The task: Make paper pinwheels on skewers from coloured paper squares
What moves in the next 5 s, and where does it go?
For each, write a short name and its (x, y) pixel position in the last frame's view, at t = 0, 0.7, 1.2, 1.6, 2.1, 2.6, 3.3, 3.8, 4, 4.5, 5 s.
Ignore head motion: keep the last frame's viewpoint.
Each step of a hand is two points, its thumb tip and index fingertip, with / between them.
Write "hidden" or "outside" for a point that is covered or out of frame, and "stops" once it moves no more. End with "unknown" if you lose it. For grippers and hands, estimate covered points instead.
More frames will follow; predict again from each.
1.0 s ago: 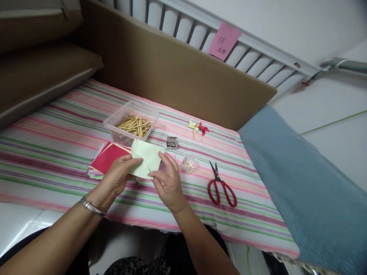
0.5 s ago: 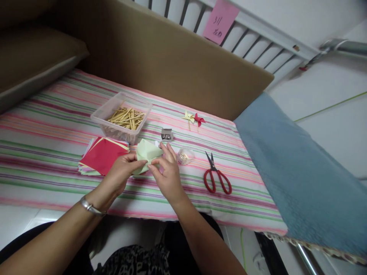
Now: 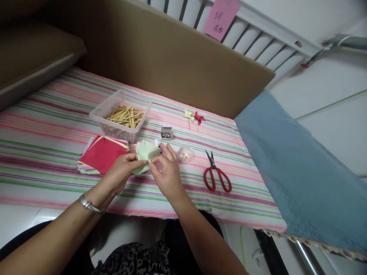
light green paper pinwheel: (146, 157) (153, 167) (156, 171) (156, 160) (153, 160) (137, 151) (139, 156) (144, 160) (145, 161) (145, 161) (155, 174)
left hand: (151, 161)/(150, 159) (153, 171)/(150, 171) (156, 172)/(153, 171) (155, 160)/(153, 161) (153, 159)/(151, 158) (137, 150)/(137, 150) (141, 155)/(141, 151) (149, 162)/(149, 159) (150, 162)/(149, 159) (151, 162)/(150, 158) (156, 178)/(157, 174)
right hand: (151, 163)/(151, 164) (157, 164)/(161, 145) (155, 172)/(154, 149) (157, 157)/(164, 141) (154, 158)/(162, 142) (151, 166)/(143, 157) (148, 166)/(145, 166) (150, 163)/(149, 164) (150, 163)/(150, 165) (151, 163)/(150, 165) (156, 175)/(152, 154)

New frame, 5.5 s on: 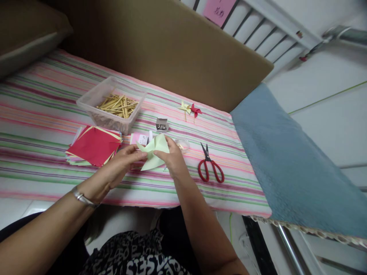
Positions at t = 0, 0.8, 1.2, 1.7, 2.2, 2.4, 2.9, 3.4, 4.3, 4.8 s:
light green paper pinwheel: (153, 153) (135, 147) (127, 144) (128, 146) (138, 153) (139, 152) (139, 153) (139, 157) (144, 164) (146, 155)
left hand: (150, 151)/(149, 147) (135, 146)/(136, 145) (127, 143)/(127, 142) (131, 144)/(130, 143) (143, 152)/(142, 148) (144, 152)/(142, 149) (145, 153)/(145, 152) (144, 159)/(145, 153) (144, 168)/(146, 165) (150, 153)/(149, 150)
right hand: (153, 150)/(158, 135) (152, 150)/(155, 135) (142, 156)/(134, 151) (139, 159)/(135, 159) (143, 155)/(142, 157) (144, 155)/(143, 157) (145, 155)/(144, 157) (144, 158)/(146, 138) (149, 167)/(140, 147) (149, 153)/(155, 138)

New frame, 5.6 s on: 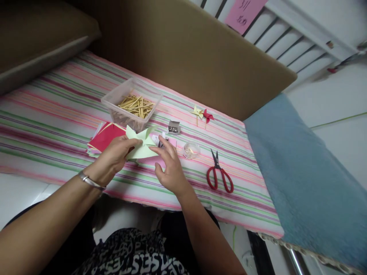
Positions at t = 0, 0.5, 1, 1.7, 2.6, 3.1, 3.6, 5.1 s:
light green paper pinwheel: (142, 144) (148, 150) (153, 153) (152, 153) (153, 153) (154, 153) (151, 149) hidden
left hand: (145, 143)/(145, 140) (154, 150)/(152, 148) (159, 153)/(158, 150) (159, 153)/(158, 150) (161, 153)/(161, 150) (160, 153)/(159, 150) (155, 151)/(152, 148) unknown
right hand: (159, 162)/(149, 149) (156, 154)/(155, 155) (159, 152)/(156, 155) (158, 153)/(156, 154) (160, 152)/(158, 154) (160, 154)/(167, 138) (167, 148)/(169, 137) (163, 146)/(163, 143)

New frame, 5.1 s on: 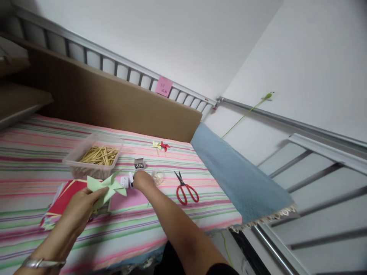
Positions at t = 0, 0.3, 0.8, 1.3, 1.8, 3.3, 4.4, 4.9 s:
light green paper pinwheel: hidden hidden (120, 189) (128, 188) (124, 185) hidden (94, 191) (104, 192)
right hand: (134, 185)/(133, 183) (141, 175)/(138, 177) (140, 182)/(142, 184) (141, 183)/(140, 184) (146, 210)/(143, 210) (130, 233)/(130, 236) (131, 223)/(132, 225) (132, 222)/(132, 224)

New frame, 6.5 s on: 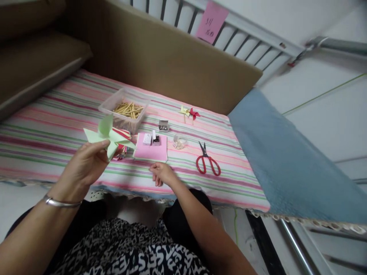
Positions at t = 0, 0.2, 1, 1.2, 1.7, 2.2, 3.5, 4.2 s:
light green paper pinwheel: (108, 139) (112, 120) (120, 115) (122, 115) (126, 121) hidden (144, 131) (145, 133)
left hand: (113, 141)/(111, 141) (117, 119)/(117, 116) (123, 118)/(122, 113) (124, 118)/(122, 112) (129, 123)/(128, 121) unknown
right hand: (150, 170)/(151, 171) (151, 170)/(151, 172) (158, 141)/(156, 140) (158, 141)/(157, 140) (158, 142)/(157, 140) (155, 144)/(156, 143) (162, 130)/(162, 131) (151, 134)/(148, 135)

